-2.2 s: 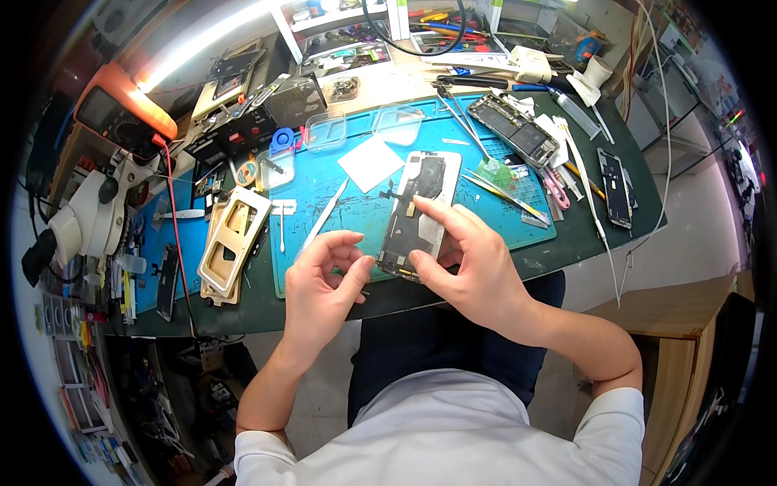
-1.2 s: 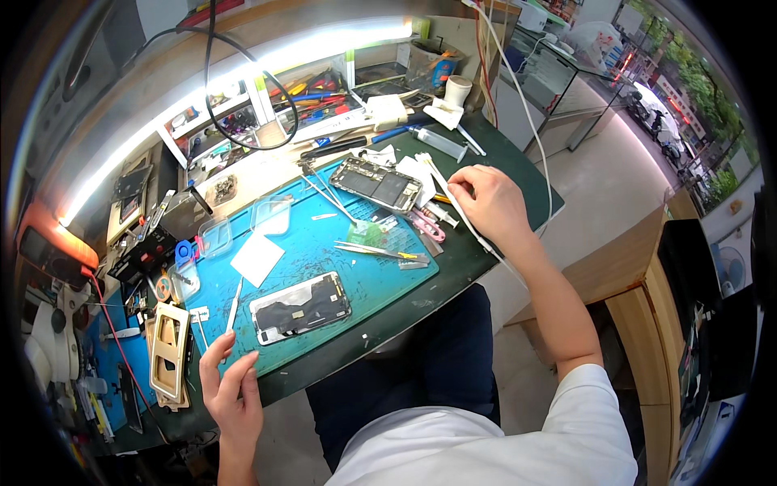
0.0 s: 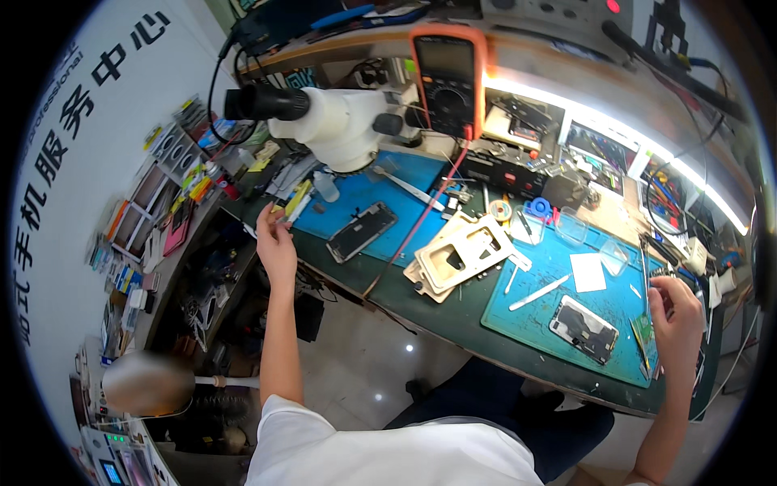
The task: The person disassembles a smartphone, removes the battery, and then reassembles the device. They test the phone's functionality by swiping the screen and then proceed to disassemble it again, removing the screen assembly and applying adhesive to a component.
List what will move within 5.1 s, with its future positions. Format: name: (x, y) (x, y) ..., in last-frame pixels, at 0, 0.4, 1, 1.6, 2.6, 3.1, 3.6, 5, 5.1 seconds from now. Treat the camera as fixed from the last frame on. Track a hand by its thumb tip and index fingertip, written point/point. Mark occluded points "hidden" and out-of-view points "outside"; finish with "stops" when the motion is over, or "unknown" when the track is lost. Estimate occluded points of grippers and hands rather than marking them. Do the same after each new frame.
cotton swab: (511, 278) (511, 278) (511, 278) (537, 265) (511, 408) (525, 413) (527, 413) (587, 483) (589, 482)
small plastic squeeze bottle: (325, 186) (325, 186) (325, 186) (325, 186) (491, 374) (518, 389) (520, 388) (537, 254) (537, 254)
left hand: (287, 221)/(277, 206) (269, 249)/(265, 244) (421, 312)/(412, 264) (326, 249)/(322, 230) (473, 363)/(498, 361) (498, 376)/(524, 377) (502, 377)/(526, 379) (515, 289)/(533, 255) (518, 306)/(543, 279)
right hand: (655, 293)/(657, 286) (634, 296)/(637, 288) (537, 293)/(549, 295) (543, 280)/(552, 280) (514, 415)/(501, 410) (527, 421)/(513, 415) (528, 422)/(515, 415) outside outside

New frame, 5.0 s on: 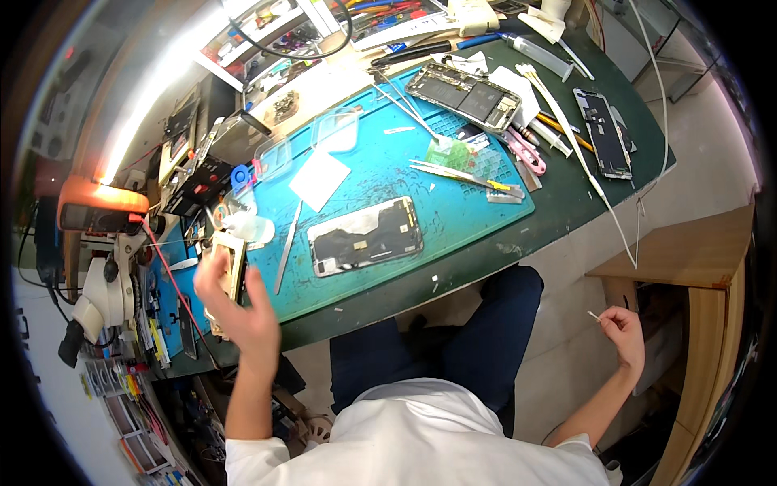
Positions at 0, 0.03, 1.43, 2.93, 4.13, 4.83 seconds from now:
cotton swab: (597, 317) (597, 317) (567, 238) (480, 251) (441, 234) (439, 232)
thin square metal sheet: (319, 179) (319, 179) (324, 169) (430, 262) (430, 254) (426, 251)
left hand: (267, 273)/(233, 245) (276, 287)/(247, 260) (316, 177)/(286, 162) (438, 306)/(413, 242) (436, 303)/(415, 237) (419, 285)/(415, 228)
right hand: (603, 323)/(602, 322) (602, 324)/(600, 322) (571, 251)/(566, 248) (483, 259)/(486, 245) (475, 246)/(456, 225) (474, 241)/(450, 223)

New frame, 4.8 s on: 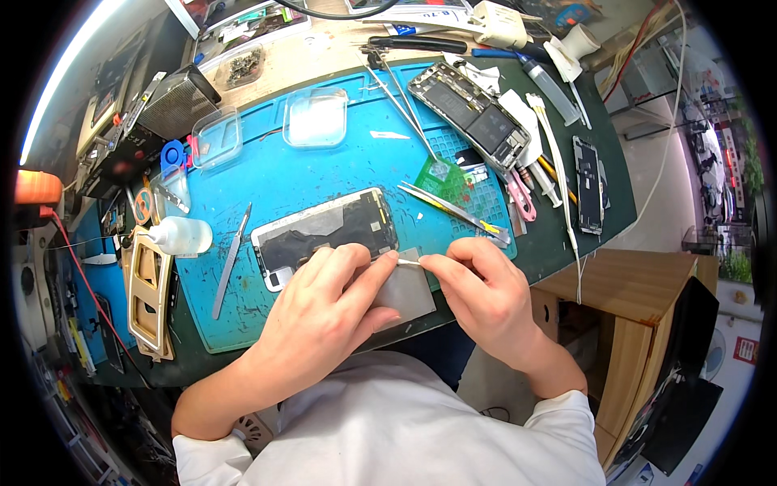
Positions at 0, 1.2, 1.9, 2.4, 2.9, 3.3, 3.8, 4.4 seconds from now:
left hand: (387, 319)/(393, 259) (380, 324)/(391, 274) (380, 324)/(391, 274) (372, 312)/(394, 264) stops

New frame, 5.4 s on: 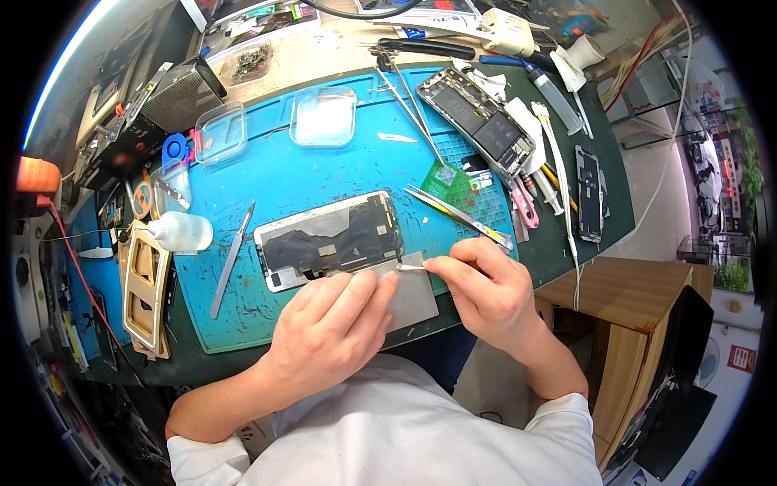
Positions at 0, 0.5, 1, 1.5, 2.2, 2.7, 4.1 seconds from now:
cotton swab: (416, 267) (426, 274) (417, 265) (416, 266) (420, 279) (511, 208) hidden
thin square metal sheet: (410, 294) (410, 294) (410, 294) (410, 294) (410, 294) (410, 294) (77, 312)
left hand: (375, 316)/(395, 275) (372, 314)/(400, 269) (372, 314)/(397, 273) (373, 313)/(396, 274) (376, 312)/(388, 279) (376, 379)/(351, 373) (69, 318)/(67, 313)
right hand: (454, 276)/(437, 260) (456, 275)/(443, 262) (453, 271)/(438, 258) (451, 273)/(434, 259) (454, 277)/(444, 271) (519, 222)/(529, 205) (323, 397)/(305, 400)

